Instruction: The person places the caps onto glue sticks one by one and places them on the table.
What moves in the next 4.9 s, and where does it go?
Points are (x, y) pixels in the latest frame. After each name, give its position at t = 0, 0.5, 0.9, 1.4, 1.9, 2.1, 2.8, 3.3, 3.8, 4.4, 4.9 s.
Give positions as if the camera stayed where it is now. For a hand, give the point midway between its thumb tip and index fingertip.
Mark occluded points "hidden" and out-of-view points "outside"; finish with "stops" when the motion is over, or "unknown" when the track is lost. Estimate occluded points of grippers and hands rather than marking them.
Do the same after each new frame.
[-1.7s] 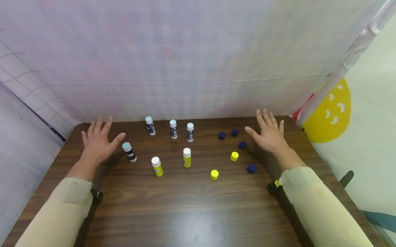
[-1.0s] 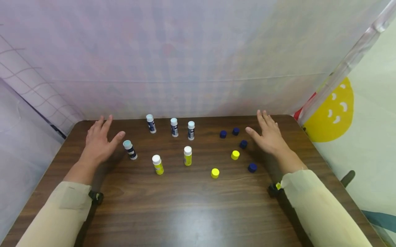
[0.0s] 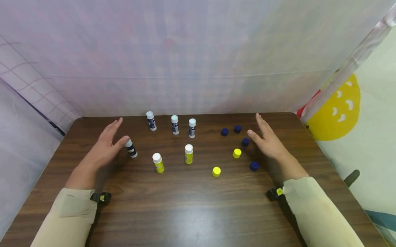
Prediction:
left hand: (133, 127) (136, 133) (138, 138) (140, 142) (144, 147) (145, 148) (145, 148) (145, 148) (146, 148) stops
right hand: (257, 122) (257, 124) (256, 125) (254, 128) (252, 132) (251, 134) (248, 139) stops

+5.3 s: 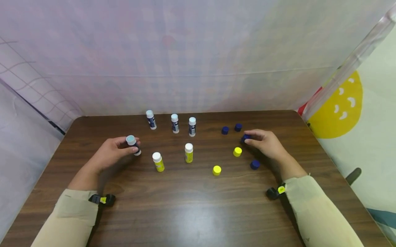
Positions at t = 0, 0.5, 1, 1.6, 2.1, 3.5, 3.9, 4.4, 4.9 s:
dark blue glue stick: (134, 145) (135, 144) (135, 144) (135, 141) (136, 139) (142, 135) (145, 135) (148, 134) (152, 135)
dark blue cap: (246, 139) (246, 137) (245, 137) (242, 137) (241, 136) (231, 135) (228, 135) (225, 135) (221, 135)
left hand: (147, 144) (147, 143) (148, 142) (148, 139) (149, 139) (156, 136) (158, 136) (161, 136) (165, 136)
right hand: (249, 136) (249, 135) (249, 134) (246, 135) (244, 134) (235, 134) (233, 134) (229, 134) (226, 134)

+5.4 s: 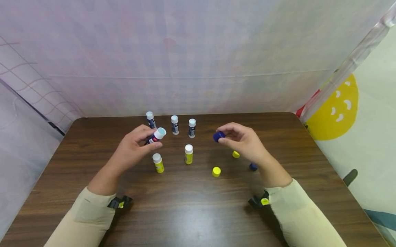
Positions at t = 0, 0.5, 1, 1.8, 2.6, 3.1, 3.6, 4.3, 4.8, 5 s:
dark blue glue stick: (156, 137) (160, 141) (164, 145) (172, 152) (178, 157) (179, 160) (180, 160) (184, 156) stops
dark blue cap: (218, 137) (217, 138) (215, 140) (208, 145) (198, 153) stops
left hand: (168, 138) (173, 142) (176, 145) (183, 155) (189, 159) (191, 162) (192, 161) (196, 158) stops
right hand: (224, 136) (222, 138) (220, 140) (214, 146) (206, 154) stops

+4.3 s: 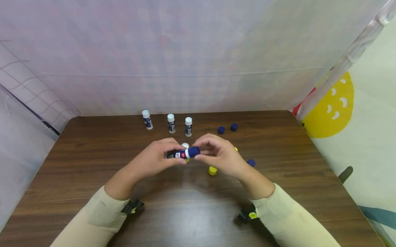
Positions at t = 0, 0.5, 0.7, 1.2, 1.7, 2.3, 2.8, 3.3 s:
dark blue glue stick: (179, 154) (180, 154) (180, 154) (181, 154) (181, 154) (181, 153) (182, 149) (177, 139)
dark blue cap: (194, 152) (193, 152) (193, 152) (194, 152) (194, 151) (195, 150) (195, 145) (188, 134)
left hand: (192, 157) (194, 156) (195, 155) (195, 155) (195, 155) (195, 154) (196, 150) (191, 139)

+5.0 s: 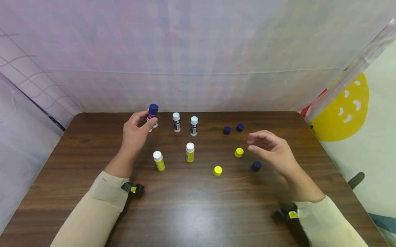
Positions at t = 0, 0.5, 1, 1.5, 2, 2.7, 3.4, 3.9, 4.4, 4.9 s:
dark blue glue stick: (150, 120) (146, 120) (142, 121) stops
dark blue cap: (153, 109) (147, 109) (140, 111) (137, 112) (139, 112) (134, 112) stops
left hand: (161, 115) (156, 115) (151, 117) (148, 117) (149, 117) (144, 117) (146, 117) (146, 117) (146, 117) (143, 115)
right hand: (254, 142) (254, 143) (255, 144) (260, 148) (262, 151) (260, 155) (258, 160) (258, 162) stops

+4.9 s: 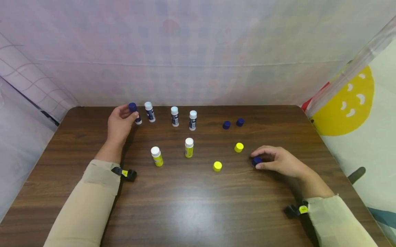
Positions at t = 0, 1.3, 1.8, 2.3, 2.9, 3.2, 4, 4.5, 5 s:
left hand: (140, 109) (151, 107) (154, 108) (159, 110) stops
right hand: (257, 160) (259, 160) (258, 160) (258, 160) (258, 160) (258, 160) (258, 160) (258, 157) (258, 151)

